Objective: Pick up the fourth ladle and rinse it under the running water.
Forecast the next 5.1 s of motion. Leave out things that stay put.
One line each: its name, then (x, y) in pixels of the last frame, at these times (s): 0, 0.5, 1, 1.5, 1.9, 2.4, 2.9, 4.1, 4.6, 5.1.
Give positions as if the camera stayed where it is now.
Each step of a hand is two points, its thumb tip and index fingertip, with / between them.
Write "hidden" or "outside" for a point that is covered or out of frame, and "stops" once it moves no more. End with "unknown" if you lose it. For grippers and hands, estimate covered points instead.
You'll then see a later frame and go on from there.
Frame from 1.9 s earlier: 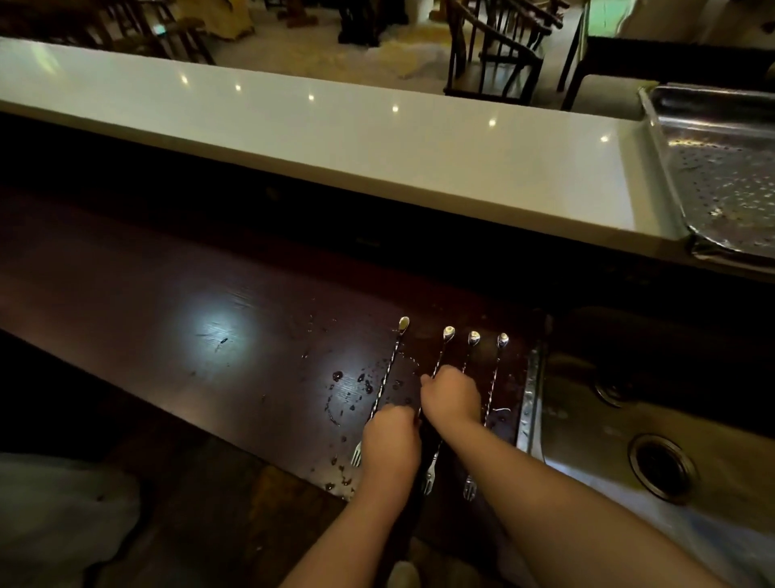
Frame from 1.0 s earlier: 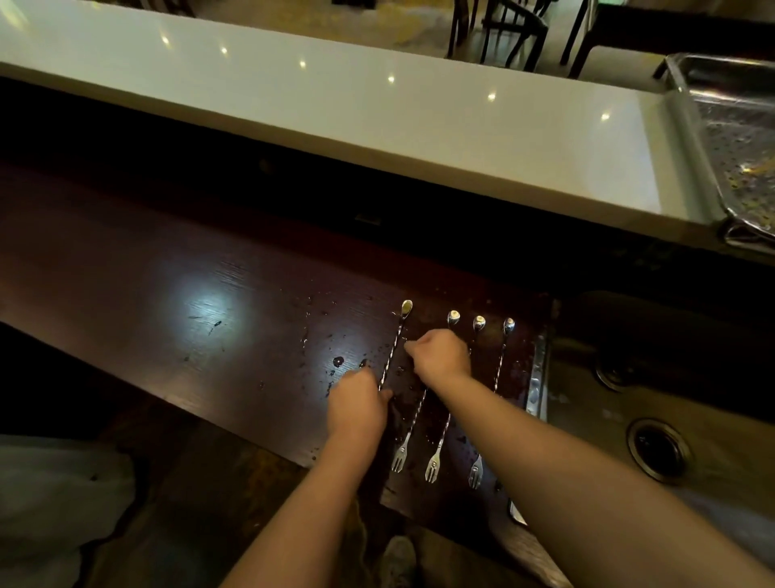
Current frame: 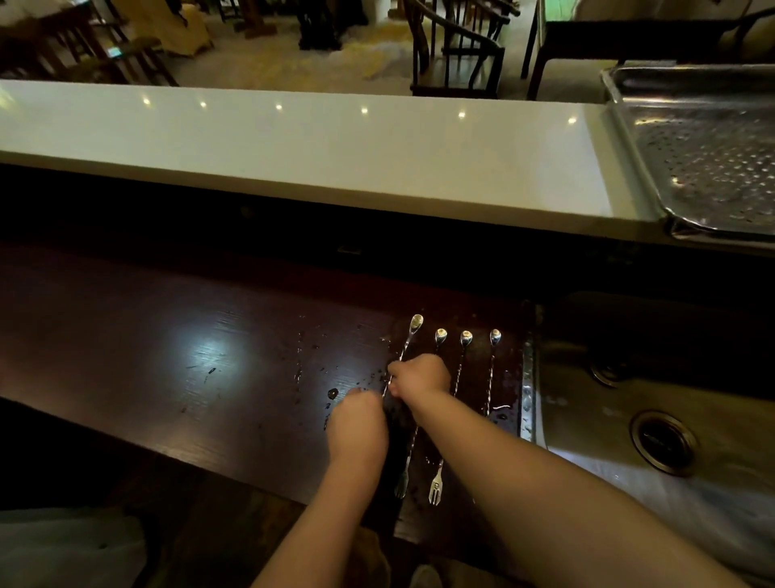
long twisted metal ladle with fork end: (386, 388) (510, 391) (735, 436) outside outside outside outside outside outside outside
left hand: (368, 404)/(375, 404) (483, 397)/(490, 391) (743, 444)/(726, 439) outside outside outside outside outside outside outside
right hand: (395, 368)/(393, 381) (546, 366)/(543, 379) outside outside outside outside outside outside outside outside

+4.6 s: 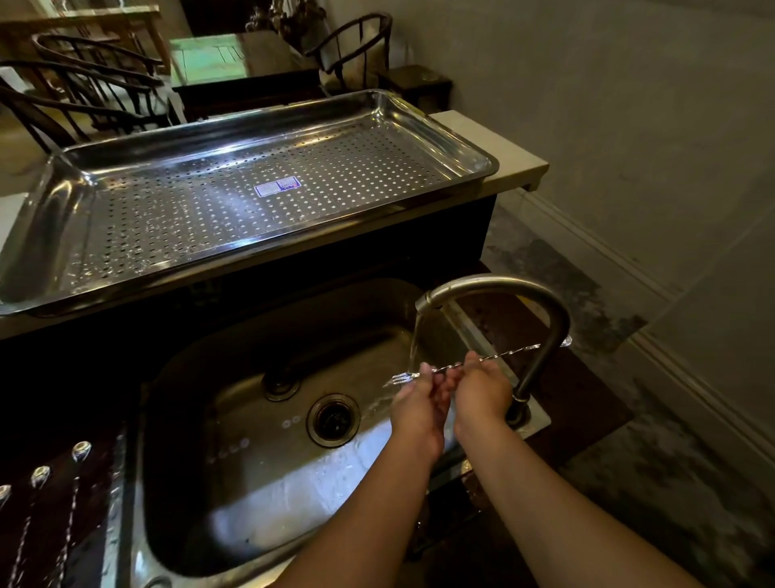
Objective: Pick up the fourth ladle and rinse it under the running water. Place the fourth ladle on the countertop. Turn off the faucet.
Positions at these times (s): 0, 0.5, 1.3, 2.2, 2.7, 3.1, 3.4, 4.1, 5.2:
long twisted metal ladle with fork end: (477, 361) (454, 369) (270, 432) outside outside outside outside stops
left hand: (432, 368)/(447, 376) (397, 375)/(417, 384) (223, 462)/(231, 456) outside outside outside outside (258, 463)/(240, 439) (405, 445)/(392, 427)
right hand: (471, 359)/(459, 359) (445, 365)/(433, 375) (268, 437)/(257, 449) outside outside outside outside (303, 416)/(318, 401) (457, 396)/(475, 369)

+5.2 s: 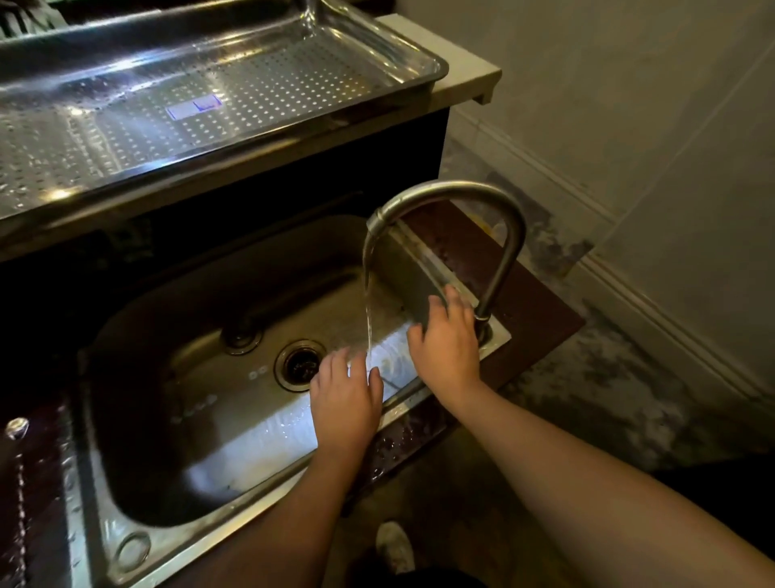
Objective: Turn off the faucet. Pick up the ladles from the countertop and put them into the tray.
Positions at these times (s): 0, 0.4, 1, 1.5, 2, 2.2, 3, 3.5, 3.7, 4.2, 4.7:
long twisted metal ladle with fork end: (22, 527) (22, 527) (22, 527) (22, 527) (22, 527) (22, 527) (20, 538) outside outside outside outside
metal faucet handle: (460, 315) (457, 307) (461, 298) (457, 307) (443, 329) (443, 329) hidden hidden hidden hidden hidden
left hand: (373, 375)/(359, 360) (370, 376)/(358, 361) (370, 376)/(359, 361) (364, 377)/(352, 361) (175, 415)/(159, 399) (46, 478)/(25, 461) outside outside outside outside outside
right hand: (419, 321)/(436, 295) (421, 310)/(438, 285) (426, 307)/(436, 286) (414, 317)/(430, 295) (230, 369)/(246, 342) (132, 412)/(150, 377) outside outside outside outside outside

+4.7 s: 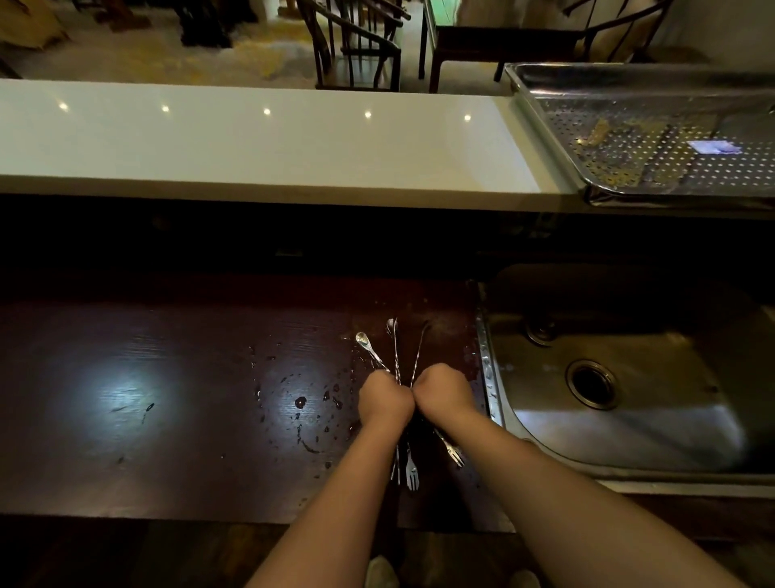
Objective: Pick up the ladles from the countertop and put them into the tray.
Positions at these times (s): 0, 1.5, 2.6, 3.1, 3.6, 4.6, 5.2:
long twisted metal ladle with fork end: (406, 398) (495, 298) (713, 206) (648, 151) (624, 161) (651, 155) (649, 153)
long twisted metal ladle with fork end: (401, 400) (495, 299) (700, 208) (637, 160) (613, 167) (635, 156) (634, 161)
long twisted metal ladle with fork end: (408, 400) (493, 299) (698, 209) (637, 163) (613, 169) (654, 137) (728, 95)
long twisted metal ladle with fork end: (411, 400) (489, 300) (686, 210) (646, 127) (599, 162) hidden (585, 160)
left hand: (394, 395)/(402, 399) (502, 298)/(516, 288) (695, 180)/(719, 191) (649, 133)/(642, 133) (629, 130)/(604, 140) (650, 129)/(658, 147) (650, 134)/(654, 137)
right hand: (423, 391)/(420, 403) (501, 313)/(493, 310) (717, 213)/(709, 228) (656, 121)/(662, 121) (615, 140)/(618, 154) (643, 124)/(640, 135) (740, 66)/(723, 78)

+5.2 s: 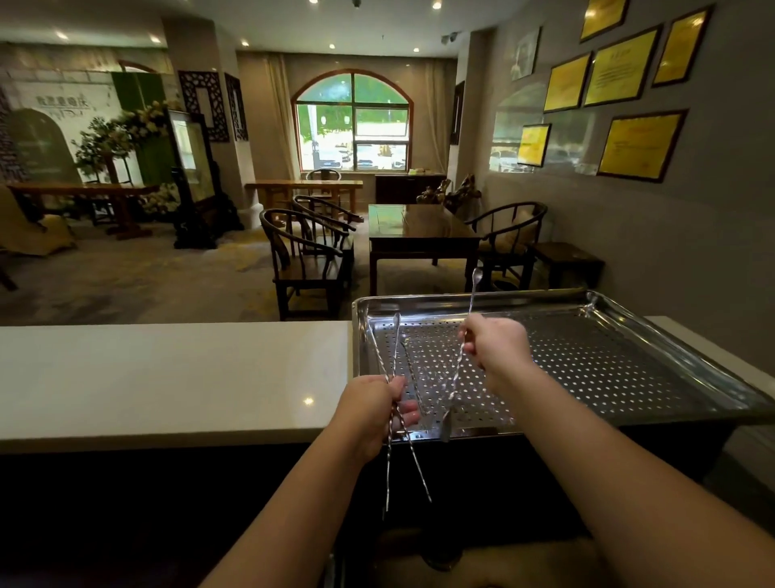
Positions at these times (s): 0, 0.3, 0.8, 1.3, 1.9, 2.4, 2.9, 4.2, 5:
long twisted metal ladle with fork end: (395, 406) (398, 405) (394, 405) (403, 403) (444, 408) (456, 400) (447, 394) (457, 395) (578, 366)
long twisted metal ladle with fork end: (391, 410) (392, 408) (389, 412) (399, 410) (438, 391) (469, 386) (509, 358) (506, 366) (506, 366)
long twisted metal ladle with fork end: (463, 349) (471, 350) (459, 375) stops
left hand: (404, 385)/(411, 385) (403, 384)/(412, 385) (402, 383)/(410, 391) (407, 383)/(410, 392) (443, 376)/(447, 377) (453, 380)/(463, 379) (454, 378)/(455, 382) (461, 378)/(462, 387) (466, 384)/(477, 388)
right hand: (466, 328)/(460, 335) (468, 328)/(466, 338) (464, 356)/(463, 367) (441, 355)/(443, 370) (438, 388)/(436, 398) (461, 383)/(468, 386) (505, 354)/(509, 361) (459, 401)/(461, 413) (573, 365)/(572, 372)

